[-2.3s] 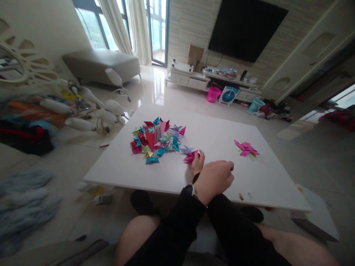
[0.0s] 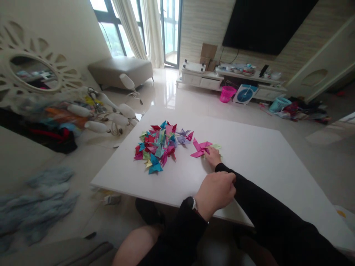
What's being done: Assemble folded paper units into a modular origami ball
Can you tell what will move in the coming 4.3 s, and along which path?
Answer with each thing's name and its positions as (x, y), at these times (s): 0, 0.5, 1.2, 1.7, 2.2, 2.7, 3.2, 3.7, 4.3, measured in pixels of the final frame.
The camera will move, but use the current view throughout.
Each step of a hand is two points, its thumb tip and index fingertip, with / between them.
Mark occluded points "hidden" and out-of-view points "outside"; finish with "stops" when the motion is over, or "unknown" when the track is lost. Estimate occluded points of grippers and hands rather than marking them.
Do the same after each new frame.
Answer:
pink paper pinwheel: (201, 149) (156, 142) hidden hidden hidden hidden hidden hidden hidden
pale green and blue folded paper triangles: hidden hidden hidden hidden (159, 129) (171, 130) (164, 134) stops
left hand: (231, 183)/(233, 183) (216, 169)/(221, 168) (202, 155)/(207, 154) (202, 156)/(207, 155) (204, 156)/(209, 155) (207, 157)/(213, 157) (209, 158)/(214, 157) (210, 158)/(215, 158) (217, 162)/(222, 161)
right hand: (204, 150)/(204, 148) (168, 144)/(167, 143) (154, 139)/(154, 137) (156, 140)/(158, 139) (163, 132)/(162, 132) (178, 130)/(179, 128) (172, 135)/(173, 133) (173, 137)/(173, 131) (143, 181)/(139, 172)

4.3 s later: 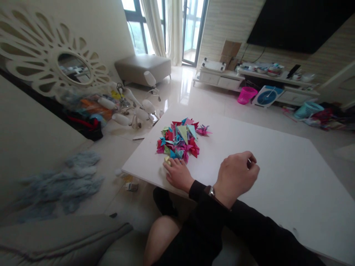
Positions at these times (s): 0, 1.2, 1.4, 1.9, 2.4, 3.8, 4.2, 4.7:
yellow folded paper unit: (168, 160) (232, 181) (247, 185) (273, 184) (277, 185) (275, 183) stops
left hand: (254, 165)/(258, 165) (250, 165)/(254, 166) (245, 163)/(249, 164) (273, 180)/(270, 184) (292, 185)/(282, 184) (287, 186)/(274, 184) (285, 187)/(273, 183) (285, 190)/(274, 175)

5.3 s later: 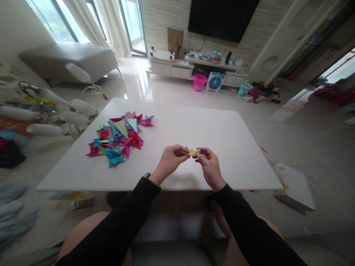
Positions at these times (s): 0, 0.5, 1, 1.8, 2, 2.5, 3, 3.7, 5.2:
yellow folded paper unit: (192, 153) (192, 153) (192, 154) (194, 152) (194, 152) (191, 156) (193, 149) (191, 157) (190, 168)
left hand: (191, 156)/(189, 154) (189, 153)/(185, 151) (193, 155)/(186, 151) (192, 154)/(186, 150) (190, 154)/(185, 150) (190, 153)/(187, 151) (194, 155)/(191, 149) (185, 151)/(187, 148) (131, 162)/(123, 160)
right hand: (196, 153)/(197, 150) (196, 154)/(198, 151) (195, 155)/(198, 152) (191, 158)/(195, 151) (191, 158)/(195, 151) (193, 155)/(194, 157) (194, 151)/(195, 152) (192, 156)/(194, 157) (194, 163)/(193, 163)

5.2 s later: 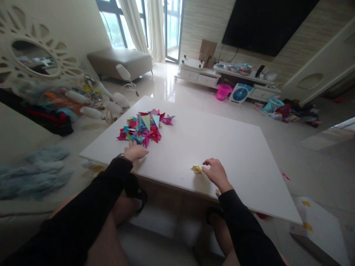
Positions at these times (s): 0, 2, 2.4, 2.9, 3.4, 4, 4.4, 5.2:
magenta folded paper unit: (122, 135) hidden (195, 164) (198, 165) (196, 167) (206, 165) (208, 167) (206, 170)
right hand: (204, 167)/(202, 166) (211, 165)/(209, 164) (209, 164)/(207, 164) (197, 167)/(197, 167) (195, 169)/(195, 169) (207, 164)/(206, 168) (209, 166)/(209, 169) (206, 168)/(208, 172)

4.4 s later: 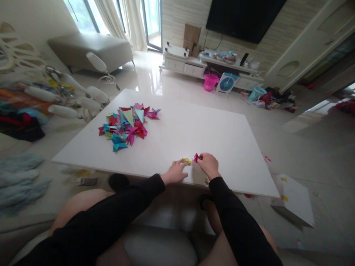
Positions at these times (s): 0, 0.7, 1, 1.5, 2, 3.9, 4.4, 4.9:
magenta folded paper unit: (196, 158) (195, 161) (193, 162) (195, 160) hidden hidden (193, 165) (194, 164)
green folded paper unit: (109, 136) (109, 136) (109, 136) (109, 136) (109, 136) hidden hidden (186, 148)
left hand: (186, 175)/(188, 165) (186, 175)/(187, 168) (186, 175)/(187, 168) (171, 153)/(170, 144) (166, 150)/(169, 149) unknown
right hand: (198, 157)/(198, 160) (195, 159)/(197, 163) (194, 160)/(196, 163) (193, 160)/(194, 161) (187, 158)/(190, 167) (184, 158)/(188, 165) (191, 155)/(190, 158) (198, 151)/(196, 153)

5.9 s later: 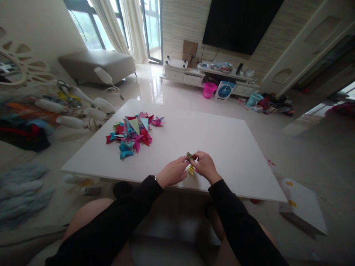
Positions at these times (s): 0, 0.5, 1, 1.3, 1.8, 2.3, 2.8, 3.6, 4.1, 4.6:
left hand: (185, 172)/(193, 164) (190, 172)/(193, 170) (186, 186)/(191, 175) (186, 187)/(192, 173) (185, 187)/(191, 174) (185, 188)/(190, 175) (185, 188)/(192, 175) (185, 187)/(191, 175) (184, 183)/(189, 173) (168, 158)/(168, 149)
right hand: (191, 160)/(191, 161) (200, 156)/(198, 158) (199, 158)/(198, 160) (196, 160)/(195, 161) (195, 163)/(193, 160) (197, 164)/(194, 163) (200, 165)/(201, 161) (198, 168)/(200, 165) (198, 167)/(199, 161) (196, 167)/(198, 158)

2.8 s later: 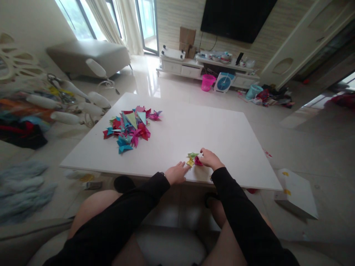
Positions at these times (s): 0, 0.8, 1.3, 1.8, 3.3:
red folded paper unit: (106, 134) (106, 134) (106, 134) (106, 134) (99, 139)
left hand: (184, 179)/(191, 167) (184, 178)/(190, 168) (183, 175)/(188, 165) (167, 151)/(167, 142) (105, 145)/(102, 141)

